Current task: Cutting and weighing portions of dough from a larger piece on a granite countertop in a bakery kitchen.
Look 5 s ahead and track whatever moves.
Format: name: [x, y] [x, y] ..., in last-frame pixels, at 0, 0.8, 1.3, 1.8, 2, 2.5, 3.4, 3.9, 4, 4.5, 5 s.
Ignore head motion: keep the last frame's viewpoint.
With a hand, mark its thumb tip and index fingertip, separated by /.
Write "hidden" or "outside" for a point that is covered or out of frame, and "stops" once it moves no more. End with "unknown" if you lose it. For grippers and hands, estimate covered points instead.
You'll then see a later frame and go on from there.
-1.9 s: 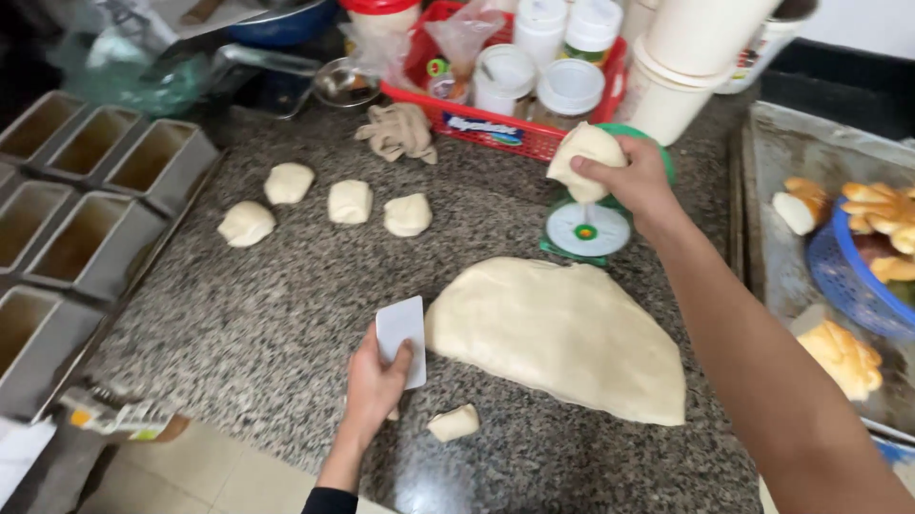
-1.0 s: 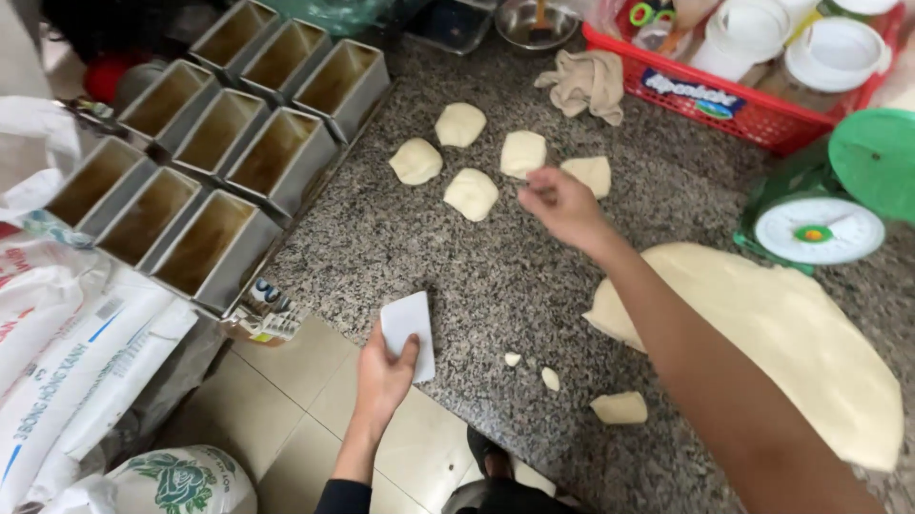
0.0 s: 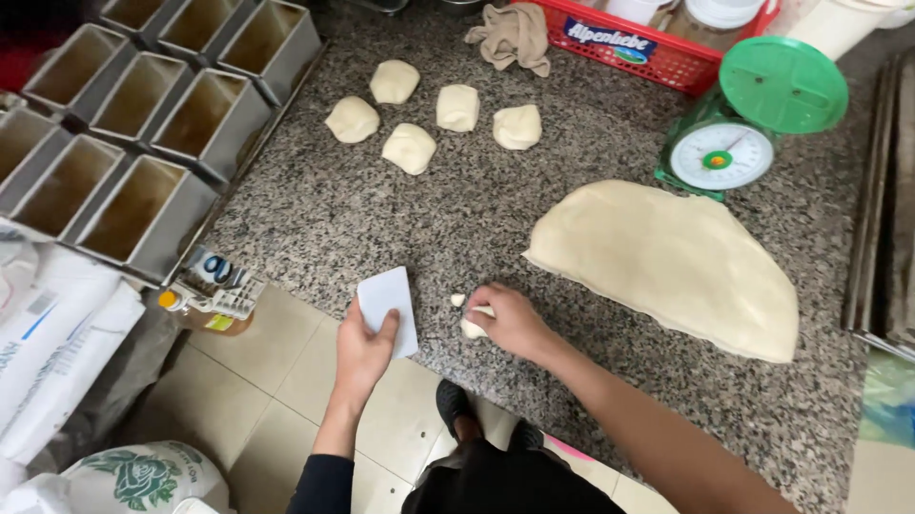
white plastic dough scraper: [387, 310] [460, 248] [821, 288] [852, 318] [857, 322] [852, 329] [852, 305] [777, 313] [779, 314] hidden hidden
small lump of scrap dough: [480, 316] [436, 314] stops
long dough strip: hidden hidden hidden hidden hidden hidden [764, 325] [738, 326] [741, 328] [735, 339] [716, 310]
left hand: [396, 311]/[383, 286] [466, 245]/[461, 235] [808, 284]/[821, 276] [829, 314]/[863, 311] [828, 315]/[859, 310] [828, 326]/[852, 322] [839, 302]/[870, 289] [750, 305]/[769, 307] [750, 309]/[772, 310] [762, 320]/[785, 317] [688, 257]/[712, 269]
right hand: [467, 318]/[472, 307] [557, 280]/[567, 257] [793, 334]/[849, 351] [791, 323]/[824, 335] [805, 328]/[860, 331] [798, 338]/[848, 337] [796, 341]/[831, 364] [747, 317]/[786, 328] [749, 318]/[787, 329] [741, 330]/[786, 334] [705, 294]/[742, 303]

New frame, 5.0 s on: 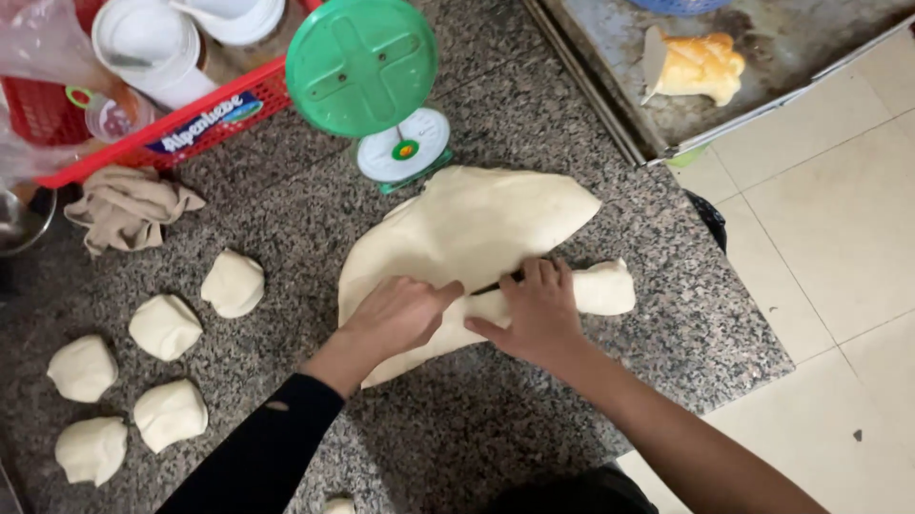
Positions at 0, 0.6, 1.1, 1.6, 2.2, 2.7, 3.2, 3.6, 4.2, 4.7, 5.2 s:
white plastic dough scraper: hidden hidden hidden hidden [348, 377] [442, 429] [365, 452] [360, 441] [343, 460] [419, 411] [389, 400]
long dough strip: [493, 316] [496, 319] [493, 327] [498, 323] [494, 340] [513, 306] [512, 345] [519, 350] [518, 347] [523, 338] [538, 329]
left hand: [425, 313]/[454, 292] [454, 319]/[467, 298] [366, 339]/[390, 315] [369, 356]/[386, 337] [361, 359]/[364, 348] [450, 412]/[438, 386] [368, 435]/[364, 424] [371, 454]/[354, 451] [373, 486]/[348, 480] [442, 441]/[419, 428] [408, 419]/[381, 400]
right hand: [470, 321]/[506, 276] [460, 329]/[485, 287] [437, 374]/[457, 319] [397, 388]/[416, 328] [465, 411]/[448, 354] [519, 366]/[501, 302] [554, 398]/[524, 315] [441, 467]/[403, 394] [452, 452]/[419, 394] [454, 421]/[417, 398] [448, 442]/[415, 390]

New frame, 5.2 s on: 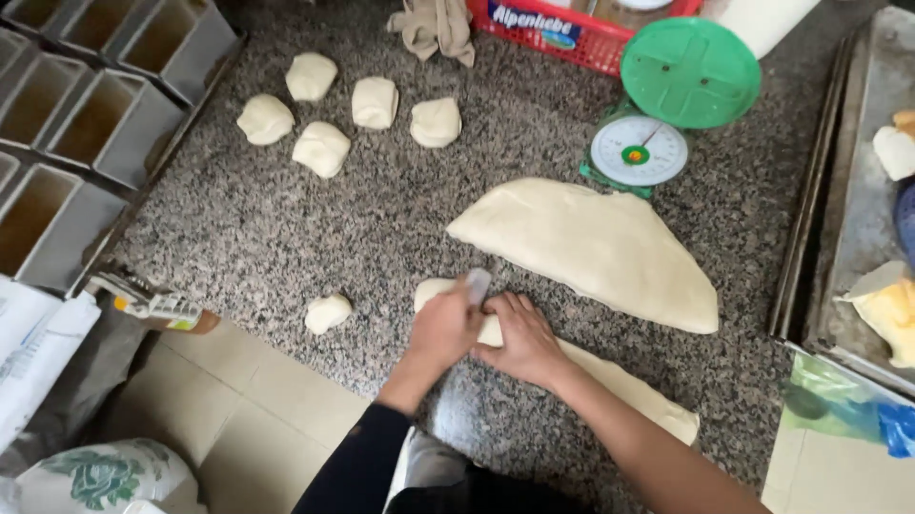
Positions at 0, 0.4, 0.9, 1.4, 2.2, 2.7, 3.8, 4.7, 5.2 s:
white plastic dough scraper: [476, 287] [373, 314] [472, 269] [498, 253] [445, 290] [295, 310] [372, 273] [513, 247] [525, 244]
oval dough portion: [435, 294] [429, 310] [673, 91] [698, 74] stops
small pinch of dough: hidden hidden hidden hidden hidden hidden [448, 213] [783, 73] [754, 50]
left hand: [474, 310]/[470, 282] [377, 318]/[357, 298] [476, 273]/[459, 245] [505, 254]/[492, 229] [452, 295]/[433, 269] [297, 331]/[278, 311] [374, 277]/[359, 256] [520, 249]/[506, 216] [532, 248]/[516, 216]
right hand: [474, 353]/[490, 303] [429, 330]/[413, 281] [652, 121]/[689, 38] [688, 104]/[736, 24] [597, 224]/[616, 203] [370, 310]/[370, 280] [454, 221]/[453, 198] [776, 79]/[807, 34] [747, 60]/[759, 41]

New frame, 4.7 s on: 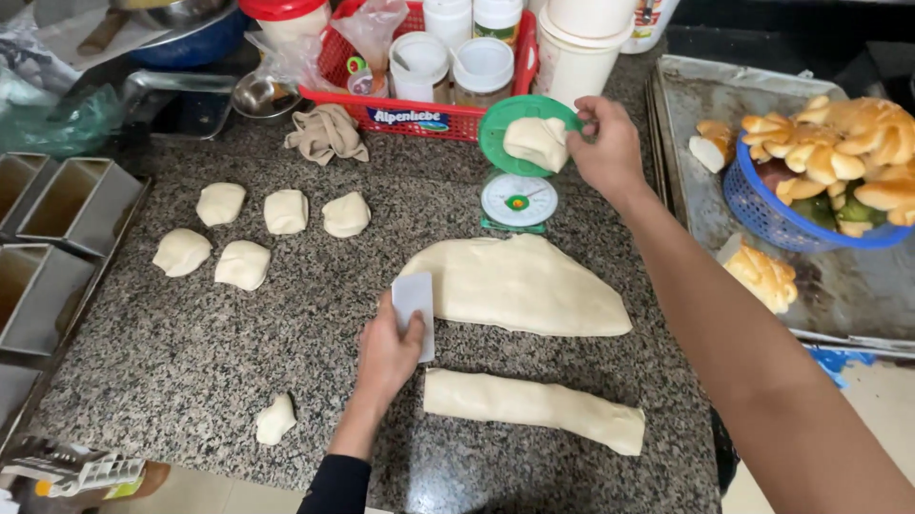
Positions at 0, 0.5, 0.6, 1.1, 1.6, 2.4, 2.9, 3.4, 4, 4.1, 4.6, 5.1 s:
white plastic dough scraper: [413, 314] [425, 309] [422, 312] [415, 313] [353, 351] [242, 425] [402, 383] [433, 378] [502, 382] [499, 381] [493, 364] [402, 396]
long dough strip: [535, 404] [535, 404] [535, 404] [535, 404] [535, 404] [535, 404] [535, 404] [536, 400] [550, 405] [552, 404] [584, 403] [571, 410]
oval dough portion: [536, 143] [536, 143] [536, 143] [534, 142] [473, 147] [311, 263] stops
rectangular dough portion: hidden hidden hidden hidden hidden hidden hidden hidden [463, 385] [463, 385] [463, 385] [445, 394]
small pinch of dough: [575, 131] [555, 118] [564, 106] hidden hidden hidden hidden hidden hidden hidden hidden hidden
left hand: [418, 315]/[401, 289] [430, 310]/[411, 287] [426, 310]/[409, 288] [419, 312]/[401, 287] [356, 349]/[330, 328] [243, 423]/[224, 405] [402, 403]/[391, 384] [429, 410]/[417, 386] [500, 422]/[488, 393] [504, 426]/[492, 399] [496, 397]/[485, 369] [408, 404]/[377, 377]
right hand: [572, 137]/[579, 104] [552, 126]/[556, 111] [558, 108]/[562, 93] [545, 98]/[552, 115] [454, 133]/[470, 132] [298, 258]/[323, 230] [457, 368]/[471, 343] [483, 434]/[486, 373] [509, 423]/[500, 373] [510, 416]/[495, 370] [504, 417]/[494, 371] [460, 423]/[431, 357]

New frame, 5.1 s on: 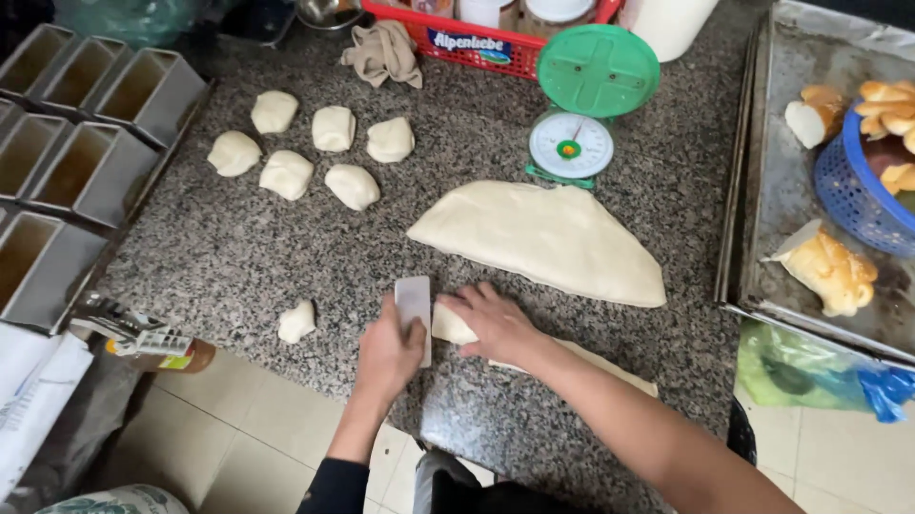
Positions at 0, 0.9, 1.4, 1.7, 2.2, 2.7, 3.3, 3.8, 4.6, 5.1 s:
white plastic dough scraper: [415, 317] [450, 242] [472, 249] [466, 258] [257, 323] [274, 296] [297, 272] [420, 230] [369, 287] [198, 331]
small lump of scrap dough: [296, 321] [296, 321] [296, 321] [296, 321] [296, 321] [308, 301] [304, 310] [301, 318] stops
rectangular dough portion: [455, 323] [600, 81] [607, 83] [607, 83] [607, 83] [607, 83] [607, 83] [607, 83] [568, 62] [132, 72]
small pinch of dough: hidden hidden hidden hidden hidden hidden [325, 281] [634, 46] hidden hidden
left hand: [418, 324]/[394, 295] [454, 241]/[444, 221] [477, 250]/[465, 228] [471, 262]/[457, 238] [263, 321]/[235, 308] [283, 309]/[267, 303] [306, 284]/[290, 281] [422, 230]/[411, 213] [371, 285]/[358, 276] [198, 331]/[184, 318]
right hand: [466, 356]/[449, 289] [590, 104]/[618, 35] [631, 116]/[682, 50] [646, 122]/[684, 88] [376, 264]/[373, 242] [308, 308]/[295, 291] [327, 286]/[321, 265] [630, 53]/[638, 42] [549, 66]/[573, 52] [104, 66]/[121, 24]

